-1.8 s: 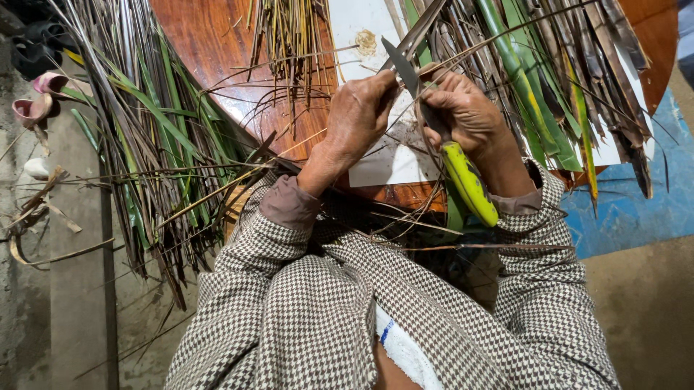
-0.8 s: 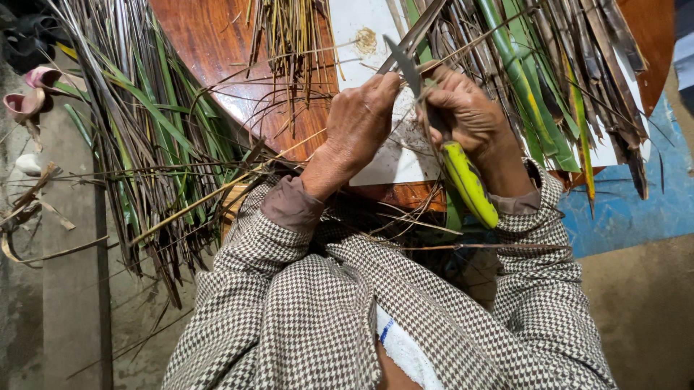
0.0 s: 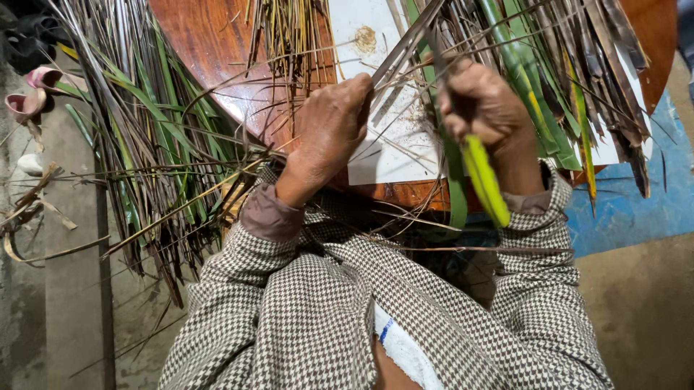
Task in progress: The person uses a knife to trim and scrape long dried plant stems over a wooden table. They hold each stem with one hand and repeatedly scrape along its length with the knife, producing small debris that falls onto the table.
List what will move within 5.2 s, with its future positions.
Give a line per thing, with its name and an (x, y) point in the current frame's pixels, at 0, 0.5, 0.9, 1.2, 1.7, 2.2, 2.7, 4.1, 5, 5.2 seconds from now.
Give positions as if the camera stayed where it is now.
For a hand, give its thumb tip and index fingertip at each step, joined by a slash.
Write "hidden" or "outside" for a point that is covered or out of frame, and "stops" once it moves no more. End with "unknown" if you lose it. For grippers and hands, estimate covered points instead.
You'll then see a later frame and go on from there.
knife with yellow-green handle: (464, 126) (442, 134) (477, 113) (451, 129) (443, 136) (470, 122) (453, 127) (439, 140) (464, 126) (463, 126)
long thin dried plant stem: (363, 93) (373, 95) (355, 99) (364, 97) (363, 103) (338, 113) (360, 105) (382, 85) (382, 95) (380, 94)
left hand: (370, 92)/(364, 101) (382, 92)/(378, 96) (358, 101)/(356, 107) (378, 98)/(371, 103) (380, 102)/(379, 107) (344, 120)/(344, 120) (370, 104)/(371, 101) (393, 74)/(404, 72) (388, 97)/(387, 104) (385, 95)/(386, 99)
right hand: (446, 78)/(432, 64) (426, 91)/(414, 74) (469, 72)/(469, 61) (436, 80)/(432, 67) (420, 95)/(427, 98) (457, 75)/(448, 66) (440, 83)/(434, 72) (421, 103)/(408, 71) (448, 81)/(446, 80) (447, 82)/(445, 77)

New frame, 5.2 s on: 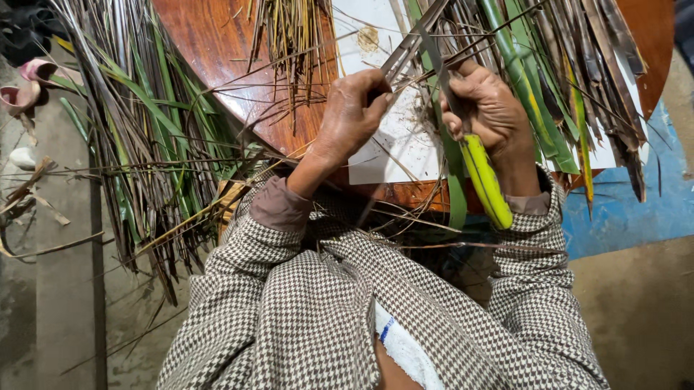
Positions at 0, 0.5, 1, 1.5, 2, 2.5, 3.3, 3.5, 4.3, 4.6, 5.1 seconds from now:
knife with yellow-green handle: (463, 127) (462, 129) (476, 118) (441, 144) (443, 139) (465, 126) (448, 136) stops
long thin dried plant stem: (382, 93) (373, 105) (346, 114) (375, 96) (391, 92) (381, 103) (385, 102) (383, 105) (369, 113) (365, 110) (342, 115)
left hand: (387, 94)/(388, 99) (384, 96)/(381, 100) (345, 117)/(348, 115) (389, 94)/(380, 101) (396, 100)/(397, 105) (383, 104)/(373, 119) (391, 101)/(383, 118) (389, 108)/(380, 123) (373, 110)/(361, 127) (370, 113)/(364, 124) (342, 115)/(341, 129)
right hand: (449, 82)/(446, 78) (446, 85)/(441, 79) (469, 71)/(465, 65) (425, 101)/(408, 77) (426, 100)/(420, 87) (453, 79)/(457, 79) (432, 95)/(435, 94) (428, 99)/(436, 97) (439, 96)/(434, 75) (435, 99)/(428, 85) (435, 95)/(427, 82)

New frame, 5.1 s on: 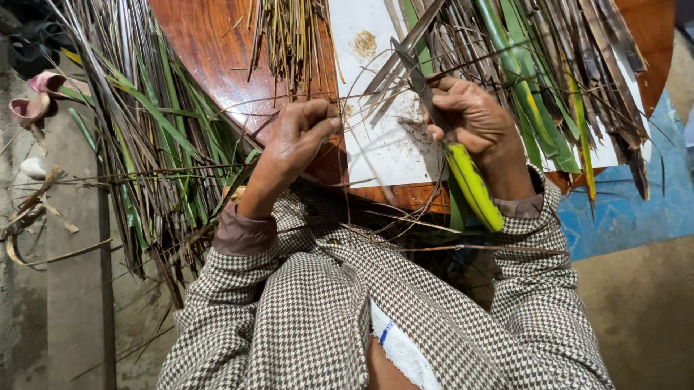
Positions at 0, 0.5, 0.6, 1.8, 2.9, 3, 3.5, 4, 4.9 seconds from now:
knife with yellow-green handle: (447, 134) (433, 144) (429, 142) (449, 130) (435, 142) (433, 143) (435, 142) (449, 130) (435, 135)
long thin dried plant stem: (340, 119) (385, 102) (385, 100) (359, 128) (380, 101) (382, 98) (382, 100) (325, 137) (394, 96)
left hand: (340, 119)/(339, 133) (386, 109)/(385, 113) (394, 91)/(401, 100) (363, 129)/(350, 145) (378, 103)/(382, 103) (386, 100)/(386, 99) (380, 114)/(382, 112) (313, 143)/(322, 141) (393, 96)/(399, 96)
right hand: (432, 97)/(424, 85) (414, 107)/(417, 100) (416, 108)/(411, 93) (439, 94)/(432, 80) (418, 106)/(405, 90) (414, 108)/(400, 88) (418, 104)/(413, 90) (435, 90)/(421, 74) (419, 99)/(409, 83)

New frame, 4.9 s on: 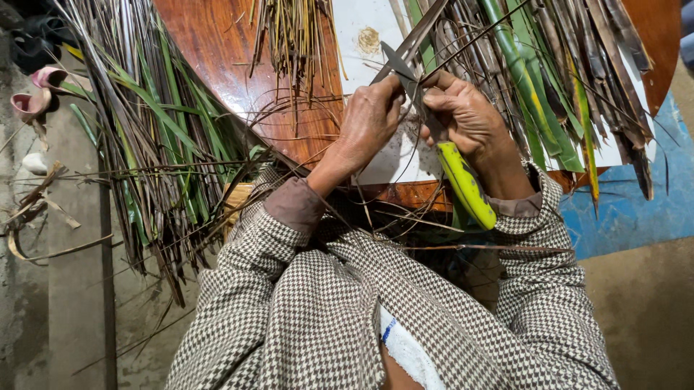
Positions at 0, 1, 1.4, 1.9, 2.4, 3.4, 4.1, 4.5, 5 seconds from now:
knife with yellow-green handle: (438, 134) (454, 125) (435, 137) (439, 136) (447, 130) (439, 138) (456, 125) (454, 127) (451, 129)
long thin dried plant stem: (397, 94) (366, 119) (392, 98) (390, 106) (354, 138) (405, 94) (374, 128) (378, 124) (362, 144)
left hand: (396, 95)/(402, 95) (362, 120)/(365, 134) (390, 97)/(393, 108) (392, 112)/(390, 121) (349, 144)/(347, 152) (408, 93)/(404, 91) (373, 129)/(371, 141) (380, 127)/(376, 140) (361, 149)/(357, 162)
right hand: (422, 98)/(413, 82) (444, 88)/(434, 77) (419, 103)/(411, 88) (425, 104)/(419, 89) (436, 94)/(435, 81) (426, 101)/(422, 90) (447, 87)/(441, 69) (444, 86)/(440, 73) (441, 93)/(443, 74)

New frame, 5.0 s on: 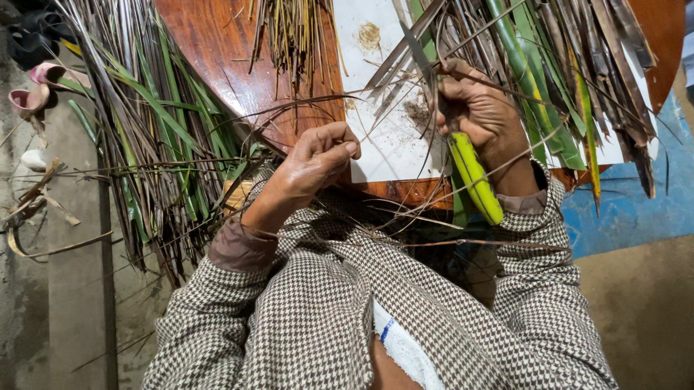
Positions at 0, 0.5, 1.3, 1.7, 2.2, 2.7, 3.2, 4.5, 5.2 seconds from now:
knife with yellow-green handle: (451, 125) (440, 129) (450, 124) (437, 130) (426, 112) (456, 79) (474, 82) (449, 100) (461, 84)
long thin dried plant stem: (361, 140) (414, 83) (399, 108) (421, 79) (415, 46) (425, 38) (414, 44) (419, 46) (416, 66)
left hand: (359, 144)/(355, 157) (416, 87)/(427, 82) (397, 114)/(394, 122) (420, 69)/(421, 89) (413, 34)/(395, 56) (417, 55)/(421, 61) (408, 42)/(408, 50) (410, 46)/(418, 52) (406, 49)/(410, 58)
right hand: (441, 88)/(443, 69) (426, 93)/(423, 75) (439, 86)/(440, 71) (423, 89)/(424, 78) (403, 119)/(411, 72) (443, 63)/(439, 20) (463, 64)/(425, 36) (433, 89)/(414, 41) (449, 66)/(433, 44)

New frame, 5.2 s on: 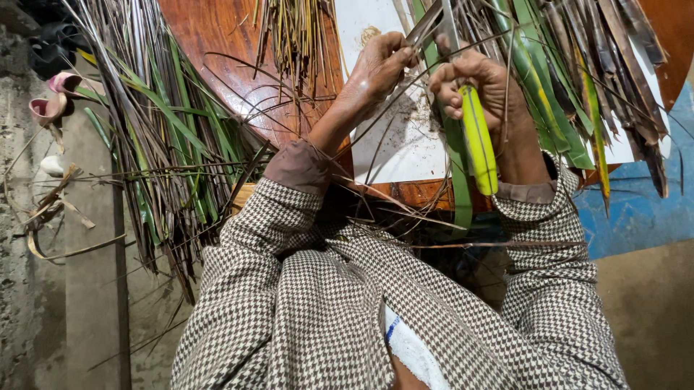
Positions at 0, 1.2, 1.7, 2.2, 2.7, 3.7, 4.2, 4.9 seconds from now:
knife with yellow-green handle: (466, 85) (474, 87) (470, 92) (461, 98) (484, 78) (488, 77) (432, 107) (471, 92)
long thin dried plant stem: (421, 67) (420, 77) (417, 65) (416, 70) (406, 79) (402, 77) (400, 71) (403, 77)
left hand: (411, 51)/(415, 60) (411, 58)/(413, 69) (409, 57)/(410, 65) (410, 60)/(408, 65) (400, 74)/(399, 79) (396, 69)/(394, 77) (411, 57)/(413, 54) (396, 76)/(394, 81)
right hand: (454, 66)/(438, 45) (459, 63)/(445, 14) (471, 49)/(434, 26) (437, 87)/(426, 29) (480, 42)/(482, 68) (486, 39)/(481, 30) (425, 97)/(406, 57) (465, 67)/(461, 33)

